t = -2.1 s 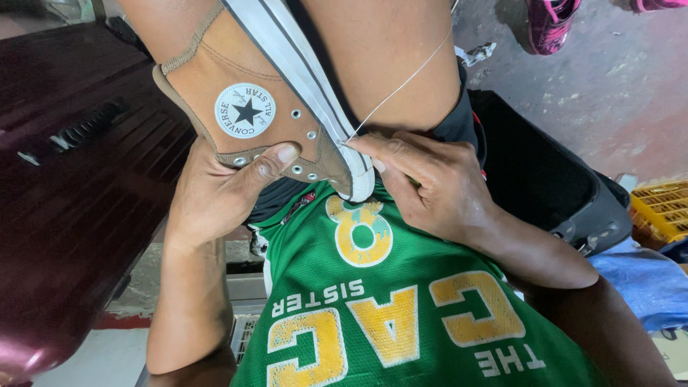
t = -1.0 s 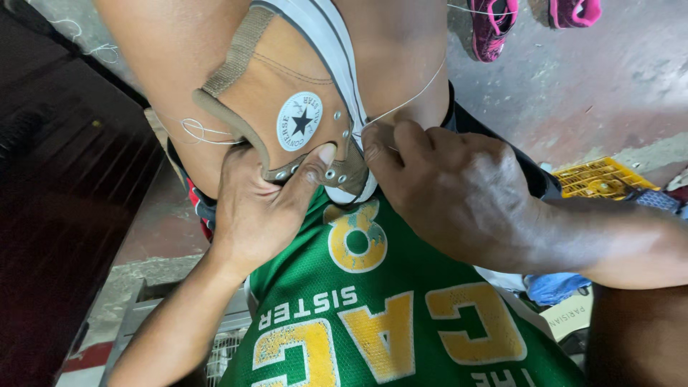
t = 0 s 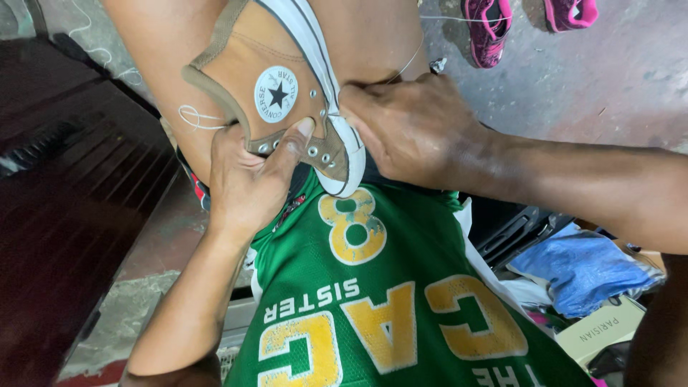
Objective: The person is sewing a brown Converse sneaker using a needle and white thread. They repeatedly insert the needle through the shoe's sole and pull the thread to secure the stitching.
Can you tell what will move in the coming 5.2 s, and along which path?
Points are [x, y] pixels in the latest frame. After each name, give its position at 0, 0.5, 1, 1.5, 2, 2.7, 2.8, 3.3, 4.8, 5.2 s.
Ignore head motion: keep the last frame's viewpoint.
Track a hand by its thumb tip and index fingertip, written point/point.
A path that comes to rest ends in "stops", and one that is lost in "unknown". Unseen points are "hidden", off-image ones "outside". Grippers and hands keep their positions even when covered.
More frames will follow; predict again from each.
brown Converse high-top sneaker: [290, 88] [287, 84] [310, 84] [317, 76] [359, 56] [334, 78] [327, 80] [306, 94] [315, 87] [314, 77]
wooden-handled sewing awl: [340, 114] [374, 111] [408, 109] [424, 99] [464, 86] [446, 109] [442, 110] [384, 118] [375, 112] [397, 118]
white thread: [409, 65] [409, 65] [409, 65] [209, 111] [175, 101] [247, 139] [211, 140] [422, 74] [426, 62] [403, 82]
left hand: [305, 127]/[310, 117] [301, 118]/[305, 114] [20, 121]/[20, 113] [171, 121]/[171, 118] [109, 100]/[101, 98] [215, 145]/[201, 139] [177, 132]/[190, 141] [306, 132]/[292, 102] [323, 128]/[313, 95] [339, 129]/[339, 110]
right hand: [360, 127]/[361, 114] [359, 122]/[352, 112] [388, 114]/[380, 100] [401, 103]/[397, 94] [440, 91]/[436, 85] [426, 110]/[419, 101] [418, 112]/[412, 105] [392, 124]/[395, 112] [381, 123]/[406, 113] [420, 125]/[409, 109]

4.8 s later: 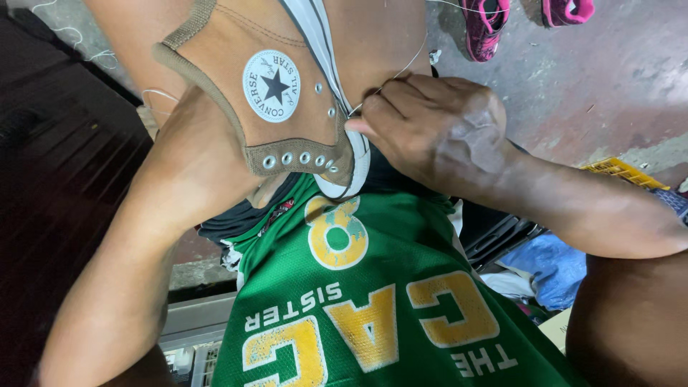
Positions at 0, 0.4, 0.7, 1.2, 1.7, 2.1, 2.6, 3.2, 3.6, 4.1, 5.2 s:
brown Converse high-top sneaker: [290, 91] [284, 86] [288, 81] [279, 85] [284, 86] [282, 87] [272, 75] [283, 70] [294, 76] [292, 104] [281, 101]
wooden-handled sewing awl: [355, 116] [377, 123] [411, 149] [378, 126] [408, 135] [384, 128] [440, 102] [436, 116] [434, 125] [436, 93] [443, 121]
white thread: [406, 67] [385, 84] [390, 84] [391, 88] [385, 92] [386, 94] [379, 111] [383, 91] [364, 156] [390, 113] [392, 125]
left hand: [299, 135]/[289, 99] [313, 141]/[313, 120] [344, 143]/[341, 116] [344, 145]/[342, 120] [342, 145]/[340, 120] [343, 139]/[339, 117] [349, 139]/[342, 97] [348, 133]/[336, 124] [350, 170]/[351, 108] [401, 197]/[359, 52] [226, 155]/[228, 126]
right hand: [361, 127]/[386, 118] [401, 131]/[389, 114] [392, 129]/[376, 163] [411, 128]/[396, 119] [413, 153]/[399, 159] [416, 136]/[402, 127] [452, 113]/[457, 99] [406, 152]/[400, 141] [392, 141]/[402, 134] [434, 88]/[436, 78] [437, 133]/[421, 77]

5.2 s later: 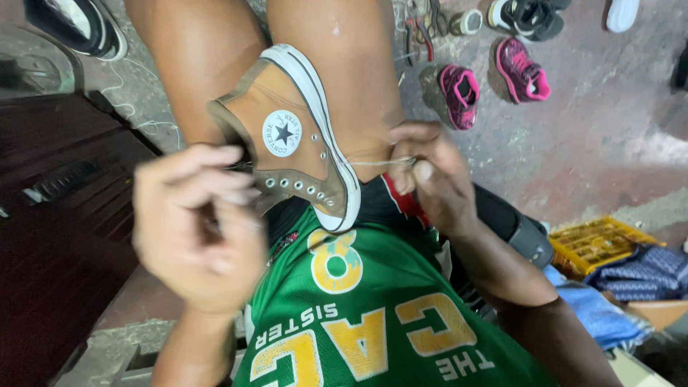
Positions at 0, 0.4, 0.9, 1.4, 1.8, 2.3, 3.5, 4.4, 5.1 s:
brown Converse high-top sneaker: [292, 140] [292, 140] [297, 141] [293, 140] [295, 142] [296, 143] [301, 143] [307, 141] [298, 157]
wooden-handled sewing awl: [411, 162] [377, 181] [377, 174] [363, 176] [407, 184] [401, 167] [407, 145] hidden [395, 199]
white thread: [371, 163] [362, 174] [211, 163] [400, 138] [370, 157] [362, 169] [388, 127] [369, 172] [393, 157]
left hand: [255, 174]/[260, 153] [260, 179]/[232, 192] [179, 181]/[166, 181] [286, 174]/[266, 172] [268, 181]/[258, 180] [274, 195]/[271, 169] [306, 160]/[285, 135] [295, 174]/[281, 166] [305, 194]/[302, 181]
right hand: [407, 171]/[392, 133] [334, 198]/[351, 151] [334, 190]/[348, 141] [326, 190]/[340, 143] [373, 215]/[376, 130] [372, 171]/[384, 169] [386, 150]/[381, 164] [411, 129]/[408, 155] [379, 192]/[368, 173]

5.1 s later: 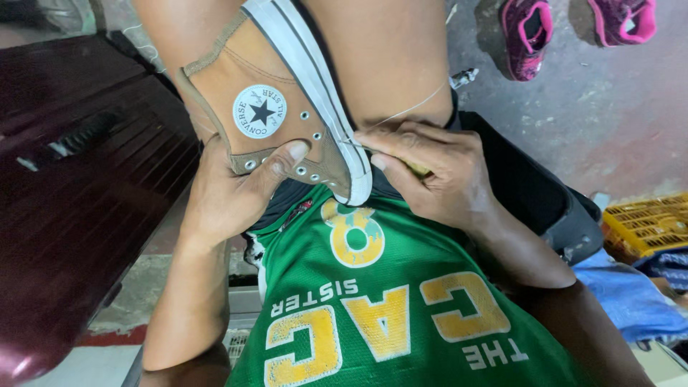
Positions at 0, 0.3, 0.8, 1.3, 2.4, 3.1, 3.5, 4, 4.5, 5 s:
brown Converse high-top sneaker: [285, 108] [279, 110] [275, 111] [294, 100] [297, 98] [299, 112] [299, 117] [305, 111] [313, 107] [307, 118]
wooden-handled sewing awl: [400, 161] [361, 152] [352, 150] [352, 127] [358, 123] [405, 119] [364, 134] [380, 127] [413, 130] [407, 141]
white thread: [403, 111] [403, 111] [403, 111] [403, 111] [403, 111] [311, 130] [261, 141] [234, 153] [238, 153] [216, 181]
left hand: [298, 150]/[297, 135] [291, 154]/[291, 134] [288, 155]/[292, 136] [310, 145]/[313, 129] [307, 141]/[313, 135] [273, 166]/[271, 138] [255, 154]/[251, 146] [201, 157]/[200, 145] [193, 161]/[186, 159] [175, 178]/[173, 178]
right hand: [382, 151]/[368, 128] [375, 156]/[352, 134] [371, 160]/[344, 136] [384, 163]/[359, 124] [374, 126]/[388, 124] [328, 374]/[294, 361] [369, 149]/[363, 125] [383, 138]/[380, 123] [390, 133]/[386, 123] [391, 145]/[385, 134]

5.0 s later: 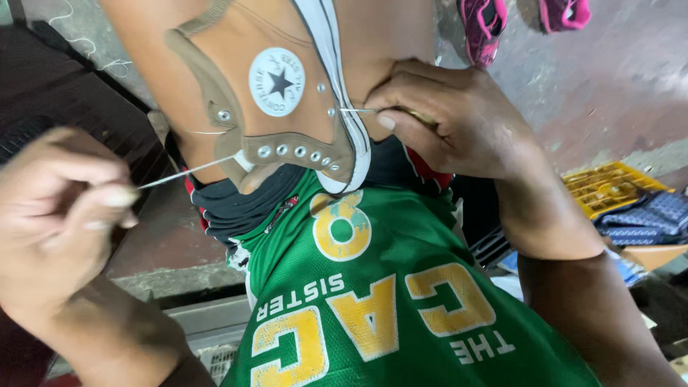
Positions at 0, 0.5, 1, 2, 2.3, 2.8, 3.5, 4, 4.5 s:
brown Converse high-top sneaker: [288, 91] [289, 93] [281, 91] [279, 96] [285, 93] [294, 90] [300, 67] [295, 61] [289, 65]
wooden-handled sewing awl: [400, 113] [372, 109] [357, 104] [346, 108] [351, 108] [350, 108] [386, 109] [396, 113] [383, 105]
white thread: [185, 172] [321, 113] [425, 68] hidden hidden hidden [370, 107] [373, 103] [376, 100]
left hand: [129, 174]/[126, 175] [245, 112]/[249, 126] [292, 129]/[269, 92] [292, 134]/[269, 92] [298, 134]/[277, 90] [304, 137]/[277, 87] [357, 113]/[356, 84] [348, 122]/[347, 98] [346, 122]/[344, 98]
right hand: [384, 117]/[378, 105] [378, 113]/[372, 100] [390, 121]/[377, 101] [371, 113]/[366, 101] [366, 111]/[363, 98] [352, 113]/[376, 109] [404, 117]/[397, 98] [404, 120]/[390, 113] [405, 112]/[407, 107]

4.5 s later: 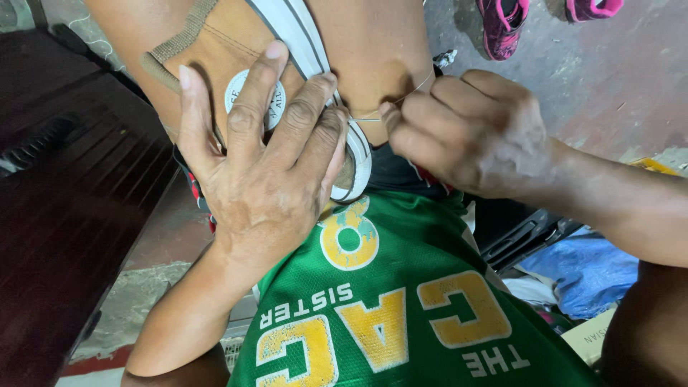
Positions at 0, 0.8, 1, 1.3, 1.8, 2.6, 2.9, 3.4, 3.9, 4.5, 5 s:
brown Converse high-top sneaker: [274, 88] [267, 93] [263, 78] [279, 79] [288, 80] [265, 76] [268, 80] [268, 77] [265, 88] [261, 94] [260, 77]
wooden-handled sewing awl: [376, 120] [418, 122] [455, 111] [447, 127] [372, 114] [408, 90] [401, 89] [402, 87] [449, 118] [456, 115] [462, 112]
white thread: [371, 113] [370, 120] [373, 110] [390, 110] [439, 68] [364, 116] [367, 115] [364, 116] [355, 155] [396, 90] [358, 117]
left hand: [334, 143]/[332, 117] [317, 143]/[317, 118] [332, 141]/[322, 110] [367, 156]/[361, 123] [305, 137]/[293, 106] [337, 136]/[337, 113] [348, 128]/[343, 116] [334, 134]/[328, 118] [349, 184]/[340, 101] [393, 187]/[312, 50] [392, 165]/outside
right hand: [398, 128]/[400, 123] [446, 120]/[426, 110] [457, 118]/[448, 98] [452, 133]/[445, 115] [366, 124]/[366, 106] [387, 109]/[392, 118] [384, 109]/[383, 115] [379, 106]/[385, 110] [407, 138]/[419, 133] outside/[565, 2] [466, 117]/[455, 95]

